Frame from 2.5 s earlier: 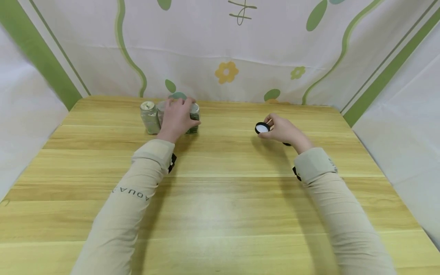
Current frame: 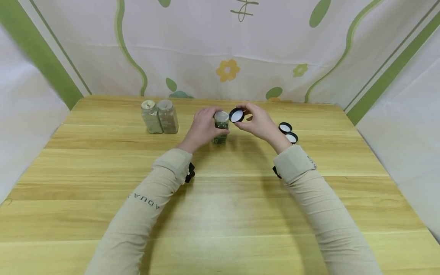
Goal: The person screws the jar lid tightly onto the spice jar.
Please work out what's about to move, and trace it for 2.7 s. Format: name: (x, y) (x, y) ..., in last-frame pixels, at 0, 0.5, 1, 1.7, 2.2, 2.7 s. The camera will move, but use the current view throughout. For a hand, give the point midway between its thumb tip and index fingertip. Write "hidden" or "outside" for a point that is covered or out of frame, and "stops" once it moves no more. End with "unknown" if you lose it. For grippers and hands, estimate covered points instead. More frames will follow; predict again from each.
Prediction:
right hand: (236, 115) (236, 112) (235, 111) (235, 111) (229, 112) (226, 115)

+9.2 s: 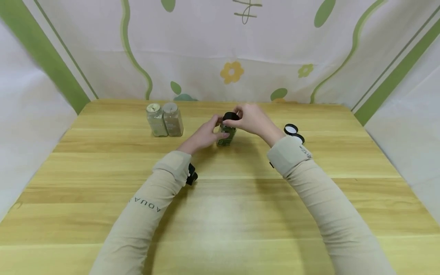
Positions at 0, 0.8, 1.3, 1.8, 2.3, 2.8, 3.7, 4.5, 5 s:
left hand: (229, 125) (232, 128) (236, 128) (237, 128) (232, 127) stops

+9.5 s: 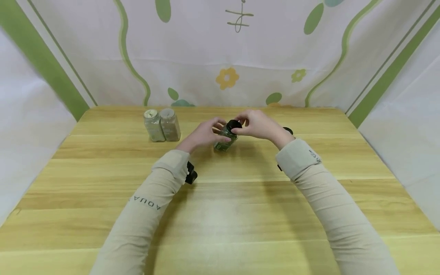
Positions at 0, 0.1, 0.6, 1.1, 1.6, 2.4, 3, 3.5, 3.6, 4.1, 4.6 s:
green herb spice jar: (225, 137) (226, 137) (228, 134) (231, 131) stops
black jar lid: (234, 127) (234, 127) (233, 118) stops
black jar lid: hidden hidden (292, 143) (292, 143) (291, 142) (291, 142) (292, 139) (284, 134) (283, 134) (278, 130) (276, 131)
left hand: (229, 132) (229, 131) (228, 127) (230, 125) (232, 123) (231, 122) (219, 123) (205, 119) (200, 117) (175, 110) (169, 110)
right hand: (234, 127) (234, 126) (265, 118) (289, 131) (293, 140) (293, 142) (293, 139) (285, 135) (283, 133) (277, 131) (275, 131)

